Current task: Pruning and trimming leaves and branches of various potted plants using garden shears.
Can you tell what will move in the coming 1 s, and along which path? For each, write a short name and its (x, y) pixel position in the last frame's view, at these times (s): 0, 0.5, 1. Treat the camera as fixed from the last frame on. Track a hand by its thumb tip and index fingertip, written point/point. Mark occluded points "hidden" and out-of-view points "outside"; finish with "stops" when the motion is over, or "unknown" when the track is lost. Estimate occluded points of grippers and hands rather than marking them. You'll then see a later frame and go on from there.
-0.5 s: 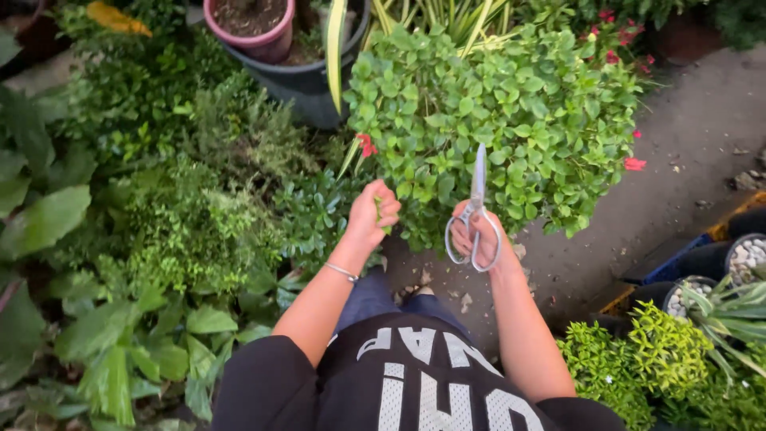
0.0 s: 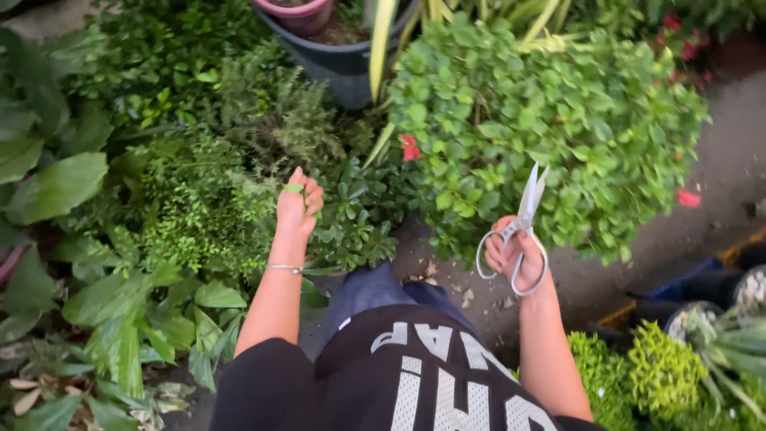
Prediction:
silver garden shears: (522, 225) (434, 196) (488, 259)
green leaf clippings: (300, 196) (351, 151) hidden
left hand: (297, 169)/(303, 184) (350, 130)/(352, 144) (335, 110)/(322, 110)
right hand: (524, 231)/(501, 229) (429, 210)/(417, 213) (493, 256)/(469, 262)

